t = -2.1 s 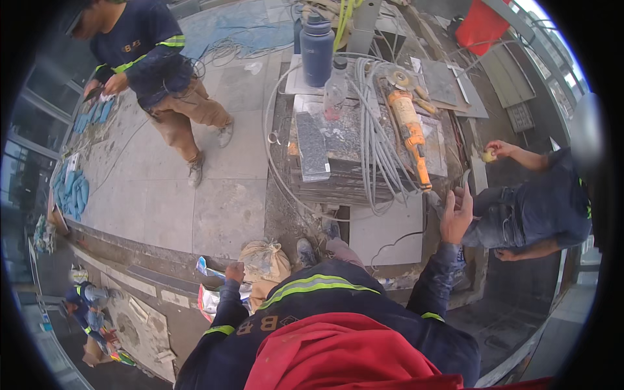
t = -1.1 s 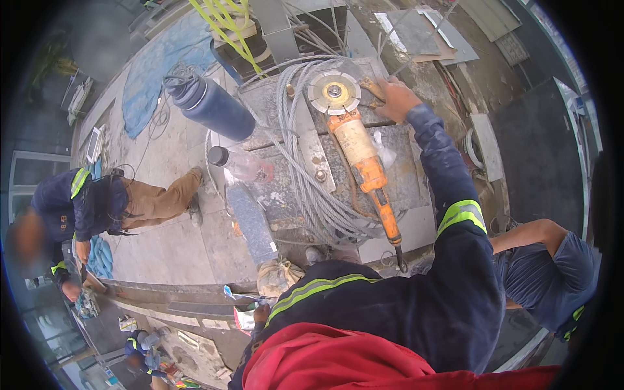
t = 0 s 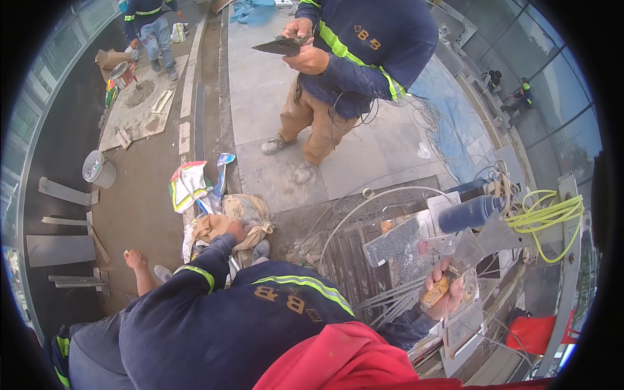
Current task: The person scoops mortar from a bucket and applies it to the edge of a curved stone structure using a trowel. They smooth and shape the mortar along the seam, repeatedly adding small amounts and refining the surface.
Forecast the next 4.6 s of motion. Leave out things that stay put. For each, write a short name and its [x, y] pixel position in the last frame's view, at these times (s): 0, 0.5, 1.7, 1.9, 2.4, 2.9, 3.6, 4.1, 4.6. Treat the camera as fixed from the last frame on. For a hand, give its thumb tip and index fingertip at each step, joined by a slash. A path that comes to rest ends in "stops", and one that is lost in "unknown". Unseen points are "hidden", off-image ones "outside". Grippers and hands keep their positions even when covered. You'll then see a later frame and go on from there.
bunch of yellow-handled scrapers: [449, 275] [381, 207] [381, 69] [370, 84] [406, 129] [395, 152] [346, 79] [336, 83] [345, 49]
wide putty knife with dark mortar: [283, 46] [283, 46] [283, 46] [283, 46] [283, 46] [279, 79] [136, 121] [96, 203] [137, 174]
left hand: [252, 228]/[249, 227] [233, 236]/[234, 242] [289, 90]/[288, 88] [302, 62]/[296, 60] [326, 67]/[308, 65] [297, 75]/[282, 66] [143, 128]/[146, 112] [98, 210]/[102, 194] [138, 181]/[146, 171]
right hand: [457, 289]/[456, 264] [390, 219]/[376, 205] [399, 57]/[378, 66] [392, 75]/[369, 83] [430, 123]/[406, 124] [416, 147]/[394, 152] [361, 69]/[337, 75] [345, 75]/[330, 75] [312, 99]/[306, 92]

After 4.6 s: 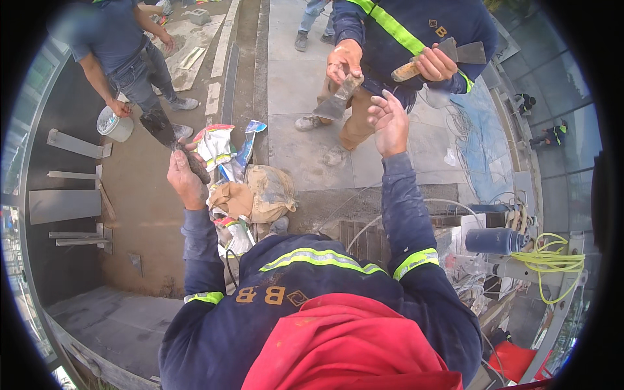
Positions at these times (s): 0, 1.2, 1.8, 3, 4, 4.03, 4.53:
wide putty knife with dark mortar: [173, 142] [265, 108] [331, 87] [359, 109] [345, 116] [338, 113] [249, 138]
narrow dark-handled putty knife: [343, 94] [378, 130] [373, 122] [401, 143] [430, 162] [430, 161] [395, 117]
left hand: [175, 151]/[183, 139] [282, 130]/[264, 117] [343, 119]/[319, 102] [348, 132]/[328, 112] [333, 132]/[323, 108] [327, 129]/[322, 106] [250, 134]/[277, 152]
right hand: [392, 99]/[385, 89] [380, 152]/[368, 144] [374, 144]/[373, 135] [402, 163]/[395, 152] [422, 185]/[416, 170] [425, 183]/[418, 169] [384, 137]/[390, 114]

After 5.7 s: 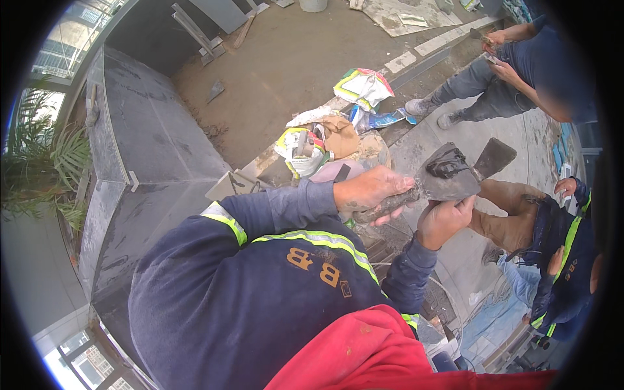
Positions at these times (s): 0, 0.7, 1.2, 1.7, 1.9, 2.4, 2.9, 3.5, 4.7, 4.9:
wide putty knife with dark mortar: [425, 187] [241, 32] [134, 43] [112, 86] [114, 90] [95, 111] [80, 102] [86, 103] stops
narrow dark-handled putty knife: [482, 171] outside [179, 19] [143, 21] [139, 25] [113, 38] [117, 44] [118, 37] [107, 56] [108, 57]
left hand: [410, 178]/[404, 206] [228, 35]/[245, 52] [127, 50]/[142, 47] [114, 83]/[122, 83] [119, 84]/[122, 86] [101, 104]/[104, 106] [83, 99]/[84, 103] [89, 99]/[90, 106] stops
right hand: [453, 184]/[456, 173] [301, 8]/[274, 27] [179, 16]/[184, 27] [147, 19]/[150, 21] [142, 25]/[145, 27] [115, 38]/[115, 41] [119, 44]/[119, 46] [119, 36]/[120, 38] [108, 56]/[110, 55] [109, 57]/[110, 56]

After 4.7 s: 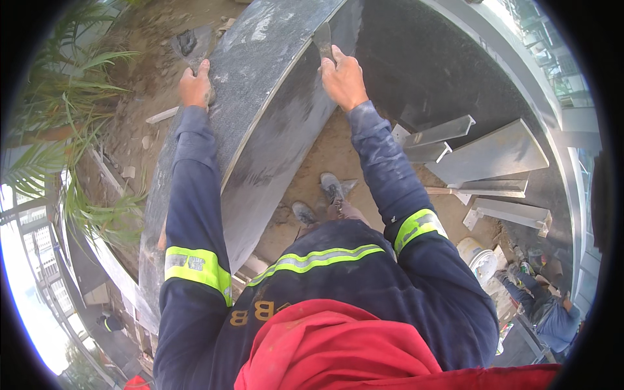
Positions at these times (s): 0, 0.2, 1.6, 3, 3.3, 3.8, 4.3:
wide putty knife with dark mortar: [194, 60] [199, 56] [210, 59] hidden [200, 62] [200, 65] [201, 60]
narrow dark-handled putty knife: [326, 51] [322, 62] [262, 155] [252, 173] [295, 114] [295, 106] [278, 158]
left hand: [207, 59]/[198, 70] [209, 59]/[198, 68] [212, 51]/[217, 54] [206, 57]/[209, 60] stops
right hand: [325, 61]/[335, 50] [318, 75]/[329, 60] [262, 180]/[275, 154] [254, 189]/[247, 181] [295, 131]/[290, 122] [297, 125]/[296, 118] [284, 178]/[284, 166]

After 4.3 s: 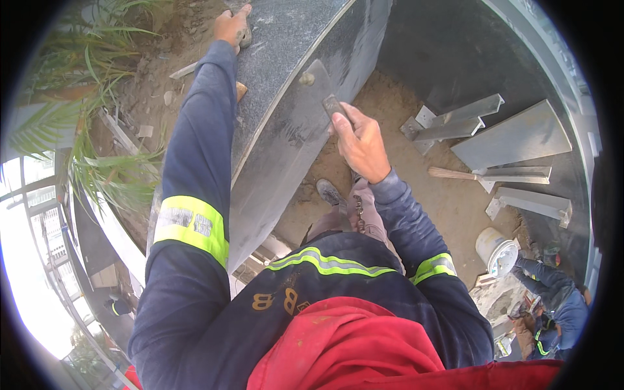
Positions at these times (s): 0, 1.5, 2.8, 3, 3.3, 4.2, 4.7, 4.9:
wide putty knife with dark mortar: [237, 10] hidden [221, 8] [221, 8] [210, 17] [219, 14] [126, 137] [141, 161]
narrow dark-handled putty knife: [328, 97] [279, 144] [463, 151] [484, 138] [473, 136] [477, 126] [343, 123] [323, 101]
left hand: [243, 9]/[246, 15] [244, 7]/[238, 13] [227, 10]/[228, 14] [227, 12]/[229, 16] [216, 16]/[218, 18] [227, 16]/[225, 22] [136, 140]/[144, 136] [145, 168]/[153, 161]
right hand: [335, 117]/[332, 109] [283, 172]/[293, 154] [457, 167]/[455, 176] [480, 148]/[482, 140] [476, 150]/[476, 138] [484, 138]/[477, 129] [351, 146]/[349, 122] [324, 117]/[325, 99]

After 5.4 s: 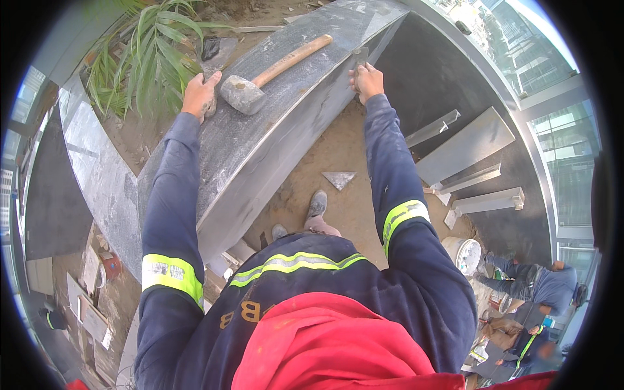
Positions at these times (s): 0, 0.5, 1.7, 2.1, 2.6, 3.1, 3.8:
wide putty knife with dark mortar: [213, 64] [214, 62] [210, 59] [211, 60] [215, 27] [392, 46] [425, 85]
narrow dark-handled putty knife: [361, 64] [329, 98] [349, 174] [392, 159] [450, 138] [444, 148] [477, 113]
left hand: [220, 72]/[212, 78] [221, 69]/[207, 73] [221, 65]/[207, 68] [219, 67]/[218, 74] [233, 39]/[219, 40] [404, 56]/[384, 55] [432, 94]/[424, 95]
right hand: [361, 68]/[357, 66] [329, 107]/[322, 103] [353, 190]/[347, 179] [396, 173]/[393, 162] [446, 145]/[449, 136] [447, 155]/[444, 145] [482, 122]/[474, 114]

